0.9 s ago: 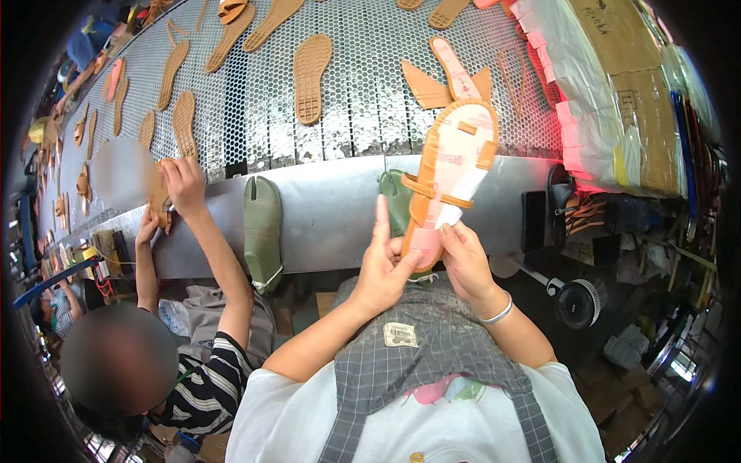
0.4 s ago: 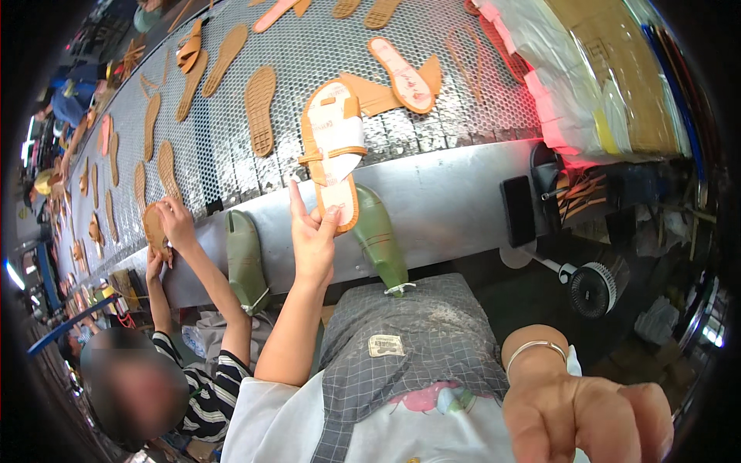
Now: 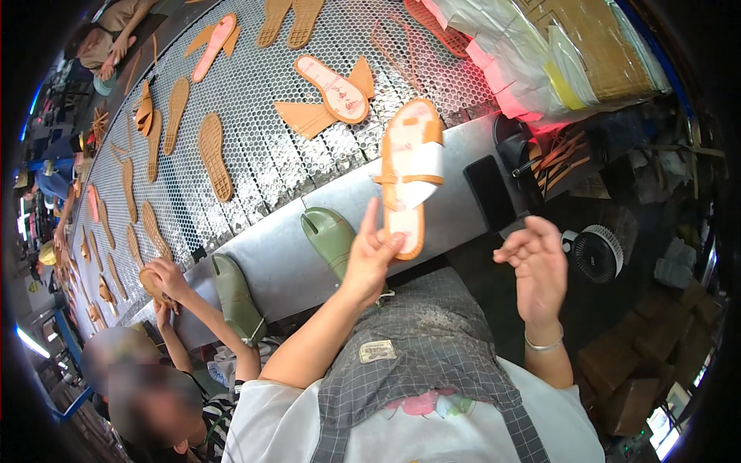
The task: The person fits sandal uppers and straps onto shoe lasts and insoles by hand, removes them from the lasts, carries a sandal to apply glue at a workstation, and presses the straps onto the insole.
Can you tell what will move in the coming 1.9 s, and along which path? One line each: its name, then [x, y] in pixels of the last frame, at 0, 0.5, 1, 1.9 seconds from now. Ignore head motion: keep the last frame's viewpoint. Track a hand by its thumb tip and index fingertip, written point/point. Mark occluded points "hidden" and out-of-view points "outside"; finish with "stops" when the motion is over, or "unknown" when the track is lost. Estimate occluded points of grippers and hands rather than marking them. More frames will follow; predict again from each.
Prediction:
tan and white strapped sandal: [410, 174] [359, 162] [321, 173] [271, 212]
left hand: [403, 236]/[374, 204] [362, 227]/[324, 202] [337, 268]/[291, 232] [269, 255]/[261, 229]
right hand: [534, 254]/[530, 215] [459, 246]/[453, 235] [316, 235]/[309, 220] [287, 273]/[283, 259]

